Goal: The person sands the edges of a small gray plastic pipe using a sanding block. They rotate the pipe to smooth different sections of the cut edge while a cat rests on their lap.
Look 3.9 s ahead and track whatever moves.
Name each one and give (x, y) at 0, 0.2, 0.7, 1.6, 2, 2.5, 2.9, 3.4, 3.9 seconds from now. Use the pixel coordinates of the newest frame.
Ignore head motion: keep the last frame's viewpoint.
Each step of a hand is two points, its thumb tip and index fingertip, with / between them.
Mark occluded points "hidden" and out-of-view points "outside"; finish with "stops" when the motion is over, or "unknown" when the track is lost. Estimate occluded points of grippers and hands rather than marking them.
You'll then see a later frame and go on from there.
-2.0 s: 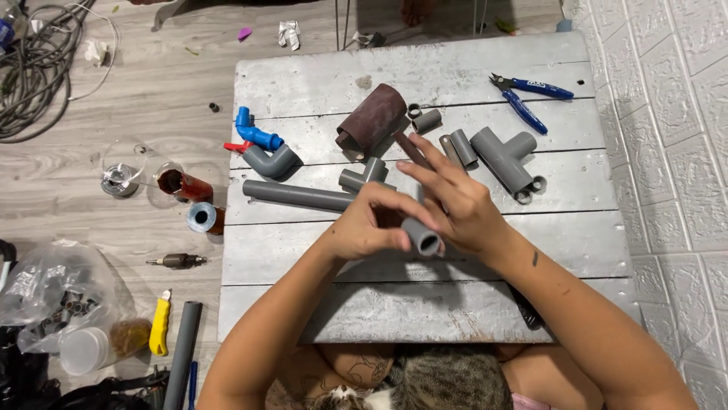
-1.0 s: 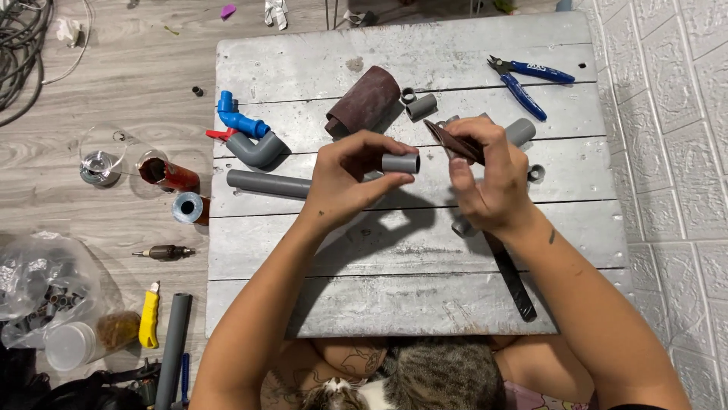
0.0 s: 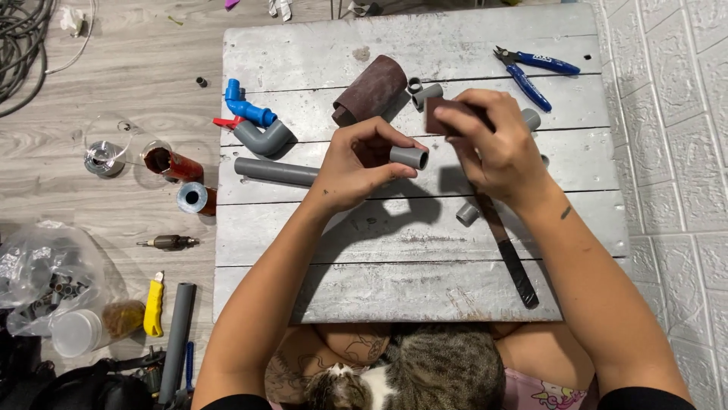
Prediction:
short gray plastic pipe: (408, 158) (399, 147) (397, 143) (410, 141) (412, 143) (412, 142) (409, 169) (409, 168) (415, 148)
flat folded brown sandpaper block: (453, 116) (435, 155) (440, 140) (434, 147) (433, 146) (436, 150) (439, 133) (440, 141) (432, 129)
left hand: (420, 172)/(414, 145) (411, 161)/(406, 133) (406, 157)/(404, 131) (412, 148)/(412, 127) (415, 151)/(415, 129) (416, 150)/(416, 128) (404, 173)/(417, 152) (403, 169)/(415, 152) (417, 156)/(416, 135)
right hand: (447, 134)/(437, 111) (430, 165)/(418, 147) (431, 155)/(436, 105) (423, 150)/(427, 123) (423, 150)/(429, 123) (429, 150)/(432, 127) (431, 157)/(445, 100) (447, 159)/(431, 124) (449, 142)/(426, 116)

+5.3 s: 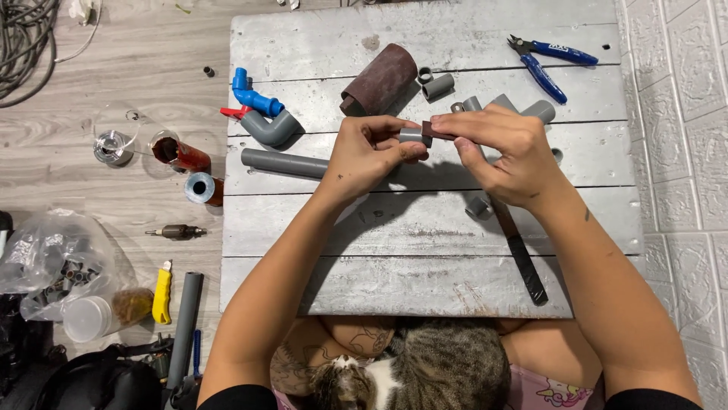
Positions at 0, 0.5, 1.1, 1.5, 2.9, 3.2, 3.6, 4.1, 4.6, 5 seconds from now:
short gray plastic pipe: (415, 138) (401, 125) (412, 199) (411, 222) (425, 161) (420, 146) (421, 126) (419, 126) (406, 117) (425, 133)
flat folded brown sandpaper block: (441, 131) (460, 119) (443, 131) (438, 136) (439, 121) (464, 96) (440, 100) (433, 106) (423, 112) (436, 107)
left hand: (424, 151)/(418, 129) (415, 138)/(410, 115) (410, 222)/(418, 184) (421, 246)/(419, 213) (415, 155)/(449, 159) (409, 148)/(446, 123) (425, 141)/(419, 112) (421, 137)/(417, 115) (409, 127)/(406, 105) (428, 140)/(425, 118)
right hand: (459, 133)/(436, 130) (485, 123)/(463, 120) (456, 138)/(440, 126) (449, 143)/(432, 132) (449, 133)/(436, 112) (480, 115)/(456, 73) (443, 132)/(444, 78) (438, 138)/(435, 88) (430, 146)/(426, 102) (438, 138)/(437, 89)

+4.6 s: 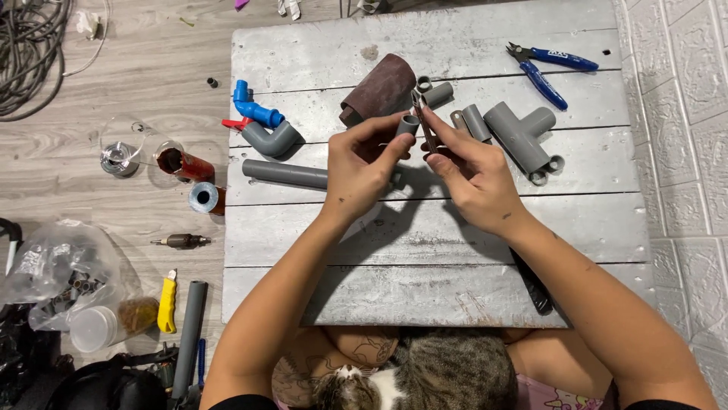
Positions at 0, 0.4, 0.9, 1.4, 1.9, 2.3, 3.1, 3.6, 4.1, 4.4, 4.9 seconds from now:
short gray plastic pipe: (407, 128) (427, 143) (417, 133) (421, 135) (426, 140) (428, 147) (425, 144) (412, 137) (419, 154) (430, 166) (431, 174)
flat folded brown sandpaper block: (424, 123) (437, 118) (434, 127) (444, 113) (441, 116) (441, 117) (437, 119) (423, 131) (423, 126) (456, 111) (462, 110)
left hand: (411, 138)/(408, 115) (430, 150)/(427, 128) (420, 144)/(420, 124) (419, 143)/(427, 119) (423, 150)/(428, 124) (431, 157)/(429, 134) (430, 154)/(428, 132) (419, 144)/(415, 122) (426, 158)/(428, 140) (427, 172)/(439, 148) (421, 171)/(444, 141)
right hand: (432, 156)/(427, 113) (440, 148)/(438, 101) (437, 156)/(435, 110) (449, 150)/(453, 103) (443, 155)/(449, 108) (444, 155)/(447, 112) (441, 155)/(442, 114) (427, 165)/(425, 129) (431, 164)/(427, 129) (460, 147)/(464, 94) (464, 142)/(478, 87)

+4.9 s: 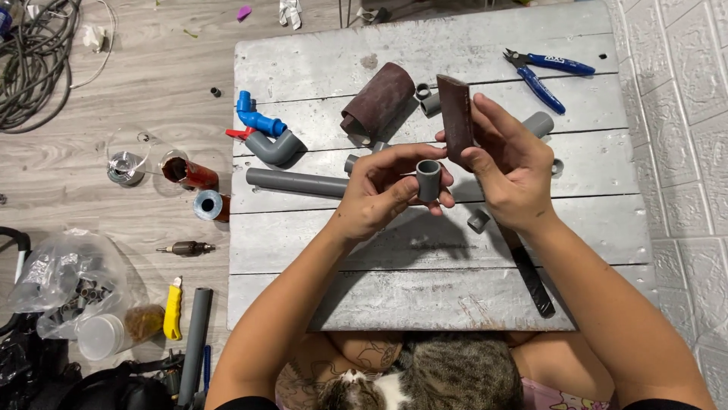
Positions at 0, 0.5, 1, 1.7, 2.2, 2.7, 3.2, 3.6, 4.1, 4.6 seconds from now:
short gray plastic pipe: (428, 181) (430, 178) (431, 176) (434, 180) (441, 200) (441, 179) (409, 148) (407, 137) (405, 150) (417, 152)
flat folded brown sandpaper block: (456, 118) (450, 143) (458, 139) (462, 119) (458, 136) (455, 132) (474, 126) (450, 152) (432, 151) (434, 134)
left hand: (418, 179)/(441, 149) (417, 175)/(436, 148) (422, 181)/(442, 153) (428, 186)/(439, 161) (402, 150)/(418, 142) (439, 197)/(434, 158) (414, 156)/(418, 129) (406, 144)/(414, 116) (412, 157)/(421, 134) (423, 161)/(423, 137)
right hand: (459, 150)/(471, 97) (447, 160)/(422, 174) (444, 160)/(427, 167) (459, 194)/(437, 163) (427, 220)/(429, 188) (433, 193)/(435, 167) (470, 139)/(476, 109) (455, 155)/(446, 139) (435, 163)/(425, 146) (429, 161)/(436, 121)

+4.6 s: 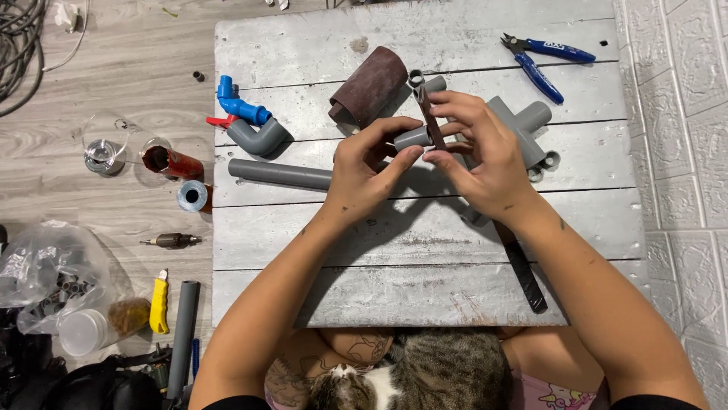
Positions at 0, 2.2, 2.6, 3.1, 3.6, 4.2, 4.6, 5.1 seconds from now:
short gray plastic pipe: (412, 139) hidden hidden hidden hidden hidden (397, 114) (404, 115)
flat folded brown sandpaper block: (430, 120) (426, 160) (421, 167) (414, 162) (413, 174) (407, 128) (419, 125) (427, 123)
left hand: (417, 149)/(417, 123) (406, 149)/(414, 135) (396, 147)/(408, 138) (393, 140)/(406, 127) (396, 148)/(410, 136) (395, 109)/(414, 90) (411, 117)/(399, 99) (413, 116)/(411, 91)

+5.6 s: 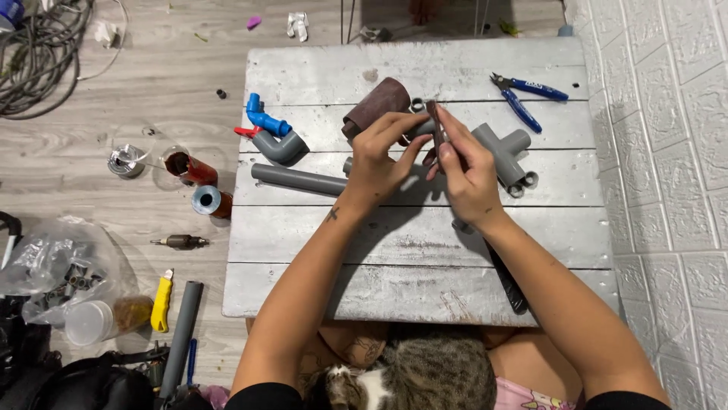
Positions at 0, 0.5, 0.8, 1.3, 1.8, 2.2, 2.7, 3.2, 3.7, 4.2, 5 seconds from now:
short gray plastic pipe: (422, 130) (415, 124) (411, 123) (419, 131) (420, 134) (421, 135) (421, 137) (424, 140) (425, 141) (428, 140) (424, 155)
flat folded brown sandpaper block: (438, 133) (431, 133) (428, 129) (437, 133) (439, 138) (441, 141) (441, 142) (445, 139) (444, 137) (445, 135) (453, 119)
left hand: (428, 132)/(428, 113) (424, 128)/(423, 111) (422, 126)/(421, 109) (427, 134)/(432, 114) (427, 136)/(431, 115) (428, 138)/(431, 117) (429, 141)/(432, 121) (432, 144)/(433, 125) (432, 144)/(435, 121) (433, 145)/(436, 125) (429, 170)/(436, 144)
right hand: (446, 144)/(435, 109) (441, 144)/(429, 109) (436, 147)/(428, 110) (429, 147)/(441, 100) (435, 144)/(433, 117) (431, 143)/(434, 120) (432, 142)/(433, 119) (437, 136)/(435, 118) (432, 138)/(436, 110) (434, 138)/(438, 110) (434, 134)/(457, 89)

